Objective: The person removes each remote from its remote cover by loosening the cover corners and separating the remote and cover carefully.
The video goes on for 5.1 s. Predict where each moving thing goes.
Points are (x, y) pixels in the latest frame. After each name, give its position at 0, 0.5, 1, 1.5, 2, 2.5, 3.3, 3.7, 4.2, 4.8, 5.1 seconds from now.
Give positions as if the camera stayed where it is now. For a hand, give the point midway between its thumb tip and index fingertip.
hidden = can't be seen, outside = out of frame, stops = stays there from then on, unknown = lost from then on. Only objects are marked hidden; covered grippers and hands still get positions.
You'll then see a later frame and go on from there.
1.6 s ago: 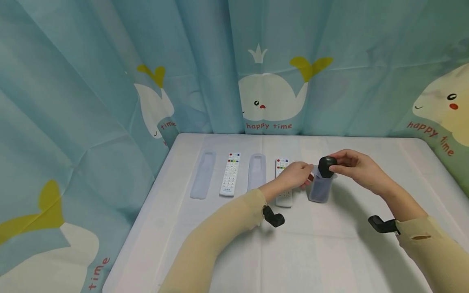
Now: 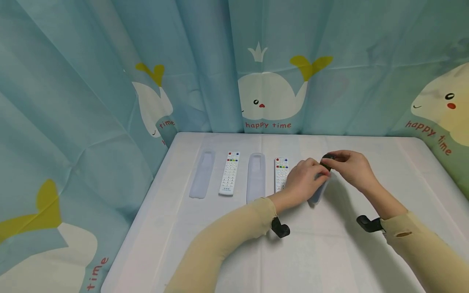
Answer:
black remote control: (322, 177) (325, 175) (324, 177) (323, 177) (323, 172) (320, 170) (320, 167) (321, 164) (320, 163) (318, 162) (315, 161)
left hand: (330, 179) (330, 186) (315, 168) (314, 171) (314, 170) (320, 178) (320, 183) (318, 187) (316, 187) (315, 179) (314, 175)
right hand: (327, 157) (331, 155) (330, 157) (329, 156) (332, 151) (328, 150) (324, 150) (324, 147) (323, 145) (322, 144) (319, 147)

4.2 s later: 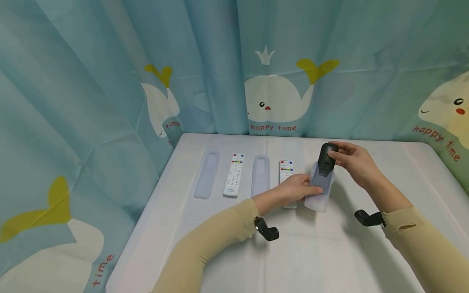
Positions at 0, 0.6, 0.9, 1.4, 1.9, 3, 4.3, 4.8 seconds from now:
left hand: (321, 190) (320, 182) (319, 178) (320, 184) (320, 185) (320, 185) (317, 185) (316, 187)

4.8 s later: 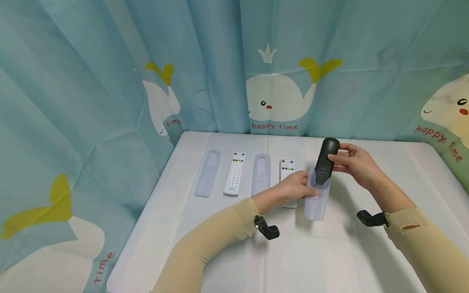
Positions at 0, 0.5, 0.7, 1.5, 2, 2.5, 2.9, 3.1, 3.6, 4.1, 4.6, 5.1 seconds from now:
black remote control: (326, 162) (325, 162) (326, 162) (327, 161) (329, 159) (348, 147) (346, 151) (345, 152) (342, 159) (344, 161) (344, 174) (343, 182)
right hand: (331, 152) (330, 151) (331, 152) (332, 151) (336, 148) (357, 138) (355, 141) (349, 144) (347, 155) (350, 165) (352, 180) (355, 187)

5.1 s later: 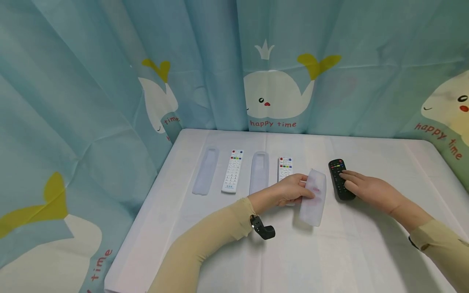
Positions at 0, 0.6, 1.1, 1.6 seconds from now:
translucent silicone remote cover: (313, 198) (312, 192) (316, 186) (320, 181)
left hand: (316, 190) (313, 185) (314, 177) (317, 172)

